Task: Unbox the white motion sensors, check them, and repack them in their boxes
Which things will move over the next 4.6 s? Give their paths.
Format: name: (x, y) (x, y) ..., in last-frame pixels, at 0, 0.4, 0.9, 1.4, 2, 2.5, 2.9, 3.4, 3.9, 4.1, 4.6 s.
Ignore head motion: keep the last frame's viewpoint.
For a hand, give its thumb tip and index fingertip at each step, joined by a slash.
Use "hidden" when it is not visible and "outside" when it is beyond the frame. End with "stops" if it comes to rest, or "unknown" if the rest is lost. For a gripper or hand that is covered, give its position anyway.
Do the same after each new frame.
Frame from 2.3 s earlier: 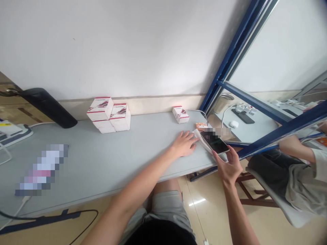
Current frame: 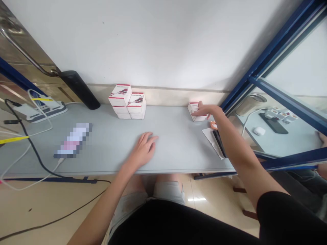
red and white sensor box: (197, 112) (197, 110) (198, 111) (196, 109) (156, 119) (158, 118) (156, 120) (158, 120) (145, 116) (151, 119) (153, 120)
left hand: (153, 144)/(158, 139) (151, 143)/(156, 140) (151, 143)/(156, 140) (151, 142)/(156, 139) (158, 123)/(146, 113) (154, 125)/(156, 114) (152, 126)/(155, 115) (156, 127)/(155, 116) (148, 124)/(142, 114) (150, 126)/(148, 119) (151, 127)/(151, 121)
right hand: (191, 117)/(199, 105) (192, 116)/(198, 109) (192, 115)/(198, 113) (191, 112)/(197, 111) (159, 125)/(164, 119) (157, 121)/(160, 110) (156, 122)/(156, 117) (164, 121)/(164, 115) (162, 126)/(156, 121) (166, 129)/(159, 125) (184, 139)/(178, 138)

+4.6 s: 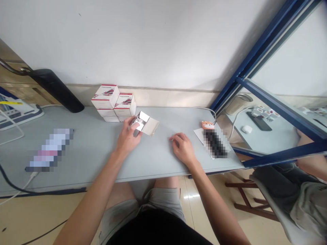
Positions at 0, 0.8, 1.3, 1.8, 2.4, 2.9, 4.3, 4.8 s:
small white mounting bracket: hidden hidden hidden hidden hidden hidden (151, 118) (159, 120)
right hand: (176, 142)/(170, 141) (176, 142)/(171, 141) (152, 129)/(151, 123) (148, 133)/(143, 131) (147, 134)/(140, 130) (148, 131)/(142, 127) (154, 119)/(154, 115) (166, 118)/(166, 115)

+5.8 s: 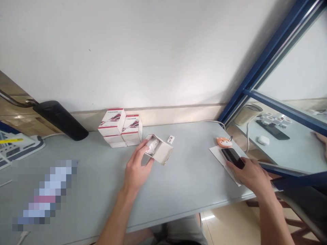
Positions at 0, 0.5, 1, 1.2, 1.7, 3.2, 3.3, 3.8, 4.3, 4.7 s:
red and white sensor box: (156, 148) (157, 147) (152, 141) (152, 143) (149, 143) (155, 153) (159, 153) (155, 153) (153, 149) (148, 137)
black smartphone: (234, 159) (239, 166) stops
left hand: (150, 155)/(150, 149) (153, 150)/(158, 143) (152, 149)/(156, 140) (153, 150)/(151, 138) (146, 147)/(136, 133) (156, 154)/(163, 144) (158, 155)/(166, 147) (160, 148)/(158, 139) (161, 137)/(160, 136) (155, 126)/(155, 123)
right hand: (227, 159)/(239, 159) (160, 142)/(156, 144) (155, 148)/(151, 150) (155, 149)/(151, 145) (177, 126)/(175, 132) (165, 150)/(167, 155) (168, 150)/(171, 154) (162, 145)/(164, 149) unknown

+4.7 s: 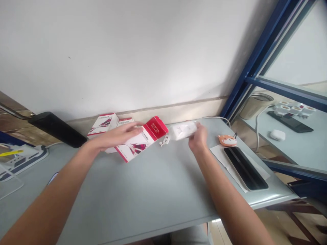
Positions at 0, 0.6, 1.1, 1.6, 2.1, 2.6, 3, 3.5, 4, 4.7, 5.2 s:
red and white sensor box: (139, 142) (177, 124) (173, 124) stops
white motion sensor: (182, 131) (199, 125) (199, 130) (194, 131) (187, 136) (147, 150) (148, 153) (148, 150) (136, 153) (144, 167) (144, 165)
clear plastic bag: (184, 130) (199, 125) (200, 129) (195, 131) (188, 134) (151, 149) (153, 151) (158, 144) (155, 136) (159, 134) (159, 134)
left hand: (142, 130)/(145, 126) (178, 121)/(181, 113) (169, 143)/(170, 138) (169, 140)/(171, 134) (170, 141)/(170, 133) (143, 149)/(149, 146) (138, 146)/(152, 148) (139, 148)/(146, 149) (128, 151)/(138, 145) (148, 158)/(152, 150) (143, 155)/(152, 152)
right hand: (193, 122)/(191, 122) (209, 116)/(206, 115) (206, 117)/(204, 119) (200, 118)/(198, 120) (192, 120)/(191, 121) (153, 143)/(153, 141) (158, 142)/(157, 144) (165, 129)/(168, 133) (163, 135)/(162, 132) (148, 146)/(140, 152) (152, 139)/(149, 153)

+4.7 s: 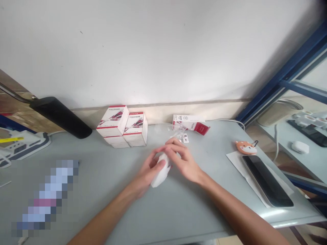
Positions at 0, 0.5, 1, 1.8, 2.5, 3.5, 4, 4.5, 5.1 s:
white motion sensor: (160, 170) (161, 167) (166, 173) (171, 177) (168, 174) (156, 162) (151, 154) stops
left hand: (165, 160)/(166, 150) (159, 157)/(167, 153) (171, 172)/(176, 159) (167, 169)/(181, 163) (163, 166)/(176, 161) (149, 157)/(162, 146) (144, 153)/(153, 141) stops
right hand: (168, 147)/(158, 152) (175, 141)/(167, 155) (212, 115)/(211, 129) (235, 111)/(232, 118) (231, 112)/(223, 116) (173, 141)/(172, 147) (181, 134)/(182, 131) (173, 141)/(173, 135) (177, 139)/(174, 138)

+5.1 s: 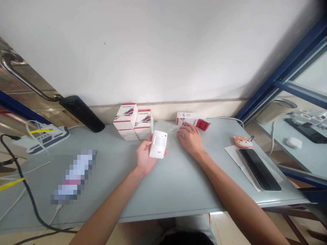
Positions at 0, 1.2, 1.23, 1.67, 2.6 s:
white motion sensor: (158, 144) (159, 150) (158, 151) (156, 151) (154, 153)
clear plastic bag: (176, 130) (191, 126) (189, 127) (184, 130) (180, 131)
left hand: (154, 142)/(159, 133) (154, 147)/(162, 140) (153, 147)/(161, 140) (151, 147)/(159, 144) (150, 150)/(159, 148)
right hand: (181, 133)/(178, 132) (203, 128)/(202, 121) (201, 128)/(201, 122) (196, 129)/(197, 125) (188, 131)/(193, 130)

